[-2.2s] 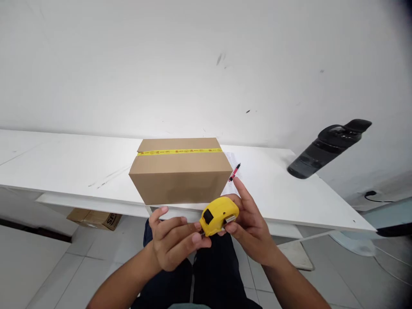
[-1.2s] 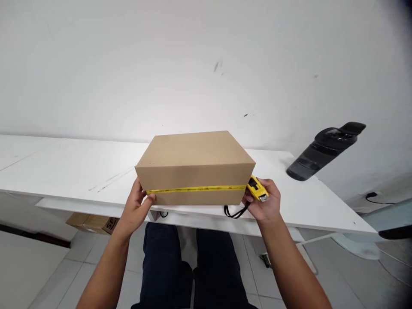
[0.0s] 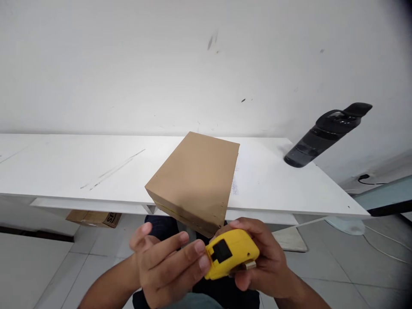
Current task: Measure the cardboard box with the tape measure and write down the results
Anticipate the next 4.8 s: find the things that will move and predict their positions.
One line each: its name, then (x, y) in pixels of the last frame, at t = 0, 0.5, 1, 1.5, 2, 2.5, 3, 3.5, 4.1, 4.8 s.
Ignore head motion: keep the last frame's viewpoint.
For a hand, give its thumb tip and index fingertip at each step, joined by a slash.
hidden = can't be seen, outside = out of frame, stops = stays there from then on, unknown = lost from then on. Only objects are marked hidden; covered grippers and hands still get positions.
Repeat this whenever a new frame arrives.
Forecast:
cardboard box with yellow tape: (195, 182) (195, 182) (195, 182) (195, 182) (195, 182) (195, 182) (195, 182) (195, 182) (195, 182) (183, 161)
yellow tape measure: (231, 253) (260, 200) (253, 210) (253, 189) (253, 190) (253, 191) (253, 191) (274, 261) (258, 257) (223, 181)
red and black pen: (237, 156) (237, 156) (237, 156) (237, 156) (237, 156) (237, 156) (237, 156) (237, 156) (237, 156) (226, 155)
sheet of paper with handwriting: (239, 182) (239, 182) (239, 182) (239, 182) (239, 182) (239, 182) (239, 182) (239, 182) (239, 182) (250, 178)
left hand: (189, 262)/(196, 273) (161, 215)/(165, 192) (161, 196)/(168, 192) (140, 172)/(145, 167) (155, 183)/(160, 169) (166, 166)/(160, 170) (166, 167)/(153, 176) (186, 245)/(164, 260) (244, 230)/(262, 248) (233, 177)/(226, 180)
right hand: (237, 299)/(235, 227) (263, 212)/(269, 188) (255, 225)/(264, 194) (248, 201)/(263, 177) (247, 200)/(264, 176) (247, 202)/(263, 178) (246, 201)/(262, 177) (275, 261)/(284, 239) (253, 267)/(261, 251) (239, 158)/(234, 154)

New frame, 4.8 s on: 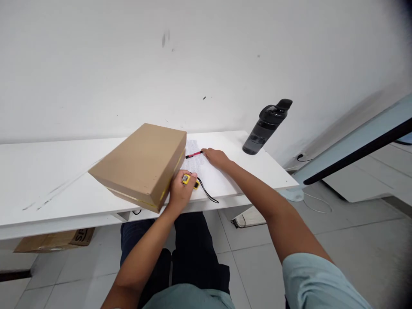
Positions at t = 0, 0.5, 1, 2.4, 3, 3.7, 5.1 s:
cardboard box with yellow tape: (143, 166) (129, 161) stops
yellow tape measure: (189, 180) (172, 187) (173, 186) (172, 185) (172, 186) (172, 186) (180, 221)
red and black pen: (194, 154) (192, 160) (209, 171) (208, 169) (209, 170) (210, 169) (187, 169)
sheet of paper with handwriting: (206, 174) (193, 178) (189, 177) stops
left hand: (196, 175)/(192, 179) (179, 182)/(175, 184) (180, 182)/(176, 185) (178, 180)/(176, 185) (178, 180)/(176, 184) (177, 180)/(176, 184) (31, 200)/(39, 177)
right hand: (205, 156)/(202, 152) (201, 161)/(198, 160) (196, 169)/(201, 177) (198, 170)/(204, 177) (198, 170)/(205, 177) (199, 169)/(207, 176) (183, 228)/(182, 215)

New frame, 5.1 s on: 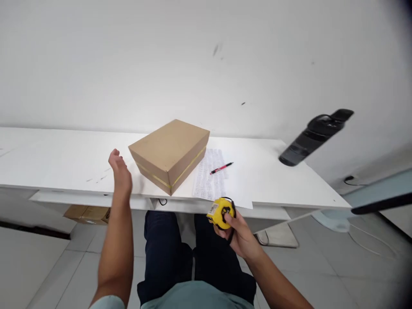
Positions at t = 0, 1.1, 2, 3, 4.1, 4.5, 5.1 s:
cardboard box with yellow tape: (170, 155) (170, 155) (170, 155) (170, 155) (182, 168) (175, 166) (171, 163)
yellow tape measure: (221, 212) (234, 235) (259, 170) (288, 197) (246, 183) (260, 176) (209, 208)
left hand: (121, 166)/(118, 152) (216, 233)/(209, 223) (171, 181)/(163, 195) (174, 219)/(166, 242) (231, 183)/(223, 183) (150, 187)/(160, 180) (189, 222)/(193, 223)
right hand: (227, 218)/(221, 208) (236, 264)/(235, 210) (260, 177)/(257, 162) (293, 213)/(283, 187) (249, 179)/(247, 179) (263, 171)/(263, 172) (211, 222)/(206, 195)

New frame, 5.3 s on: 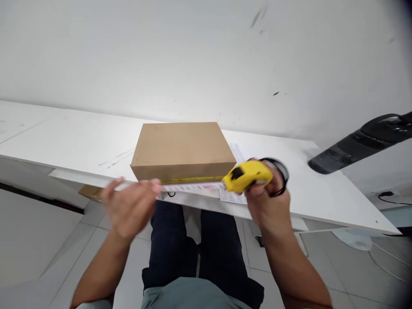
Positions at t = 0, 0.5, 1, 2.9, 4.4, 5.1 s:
cardboard box with yellow tape: (183, 153) (183, 153) (183, 153) (188, 137) (211, 137) (211, 137)
yellow tape measure: (248, 176) (254, 148) (255, 149) (200, 209) (316, 101) (293, 99)
left hand: (149, 187)/(155, 188) (123, 169)/(126, 160) (133, 169)/(133, 163) (174, 137)/(159, 112) (132, 119)/(145, 108) (171, 132)/(174, 107)
right hand: (251, 185)/(255, 163) (255, 154)/(257, 139) (255, 153)/(257, 138) (201, 213)/(193, 198) (309, 111)/(308, 98) (291, 106)/(291, 86)

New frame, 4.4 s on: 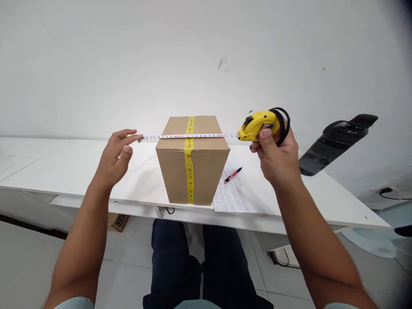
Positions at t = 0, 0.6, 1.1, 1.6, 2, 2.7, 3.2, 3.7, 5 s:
yellow tape measure: (259, 125) (245, 124) (251, 121) (235, 250) (222, 267) (234, 214) (236, 217) stops
red and black pen: (233, 175) (233, 175) (233, 175) (233, 175) (233, 175) (266, 179) (266, 176) stops
left hand: (131, 148)/(142, 138) (162, 154)/(163, 135) (155, 151)/(156, 144) unknown
right hand: (260, 131)/(261, 121) (246, 129)/(247, 114) (258, 126)/(252, 118) (245, 254)/(233, 236) (252, 240)/(233, 240) (249, 170)/(243, 177) (245, 173)/(251, 183) (246, 174)/(252, 183) (248, 173)/(254, 182)

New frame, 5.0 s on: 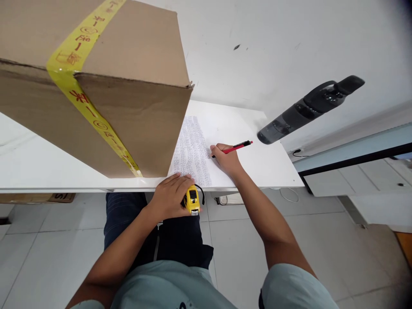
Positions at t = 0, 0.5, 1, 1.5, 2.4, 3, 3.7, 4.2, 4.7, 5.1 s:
cardboard box with yellow tape: (100, 86) (100, 86) (100, 86) (100, 86) (121, 122) (121, 164) (123, 158) stops
yellow tape measure: (192, 200) (193, 200) (192, 200) (171, 244) (166, 197) (147, 265) (266, 175) (234, 168) (204, 237) (228, 207)
red and black pen: (232, 149) (233, 148) (232, 154) (207, 153) stops
left hand: (200, 211)/(196, 181) (200, 211)/(196, 182) (199, 213)/(195, 184) (190, 258)/(179, 217) (66, 186)/(39, 141) (142, 233)/(124, 206) outside (45, 180)/(18, 167) (114, 260)/(98, 288) (214, 261)/(211, 223)
right hand: (211, 146)/(216, 157) (212, 145)/(218, 156) (214, 143)/(214, 151) (203, 167)/(197, 160) (166, 203)/(159, 181) (148, 274)/(144, 242) (242, 181)/(266, 158) (219, 173)/(237, 148) (206, 261)/(206, 210) (227, 228)/(223, 179)

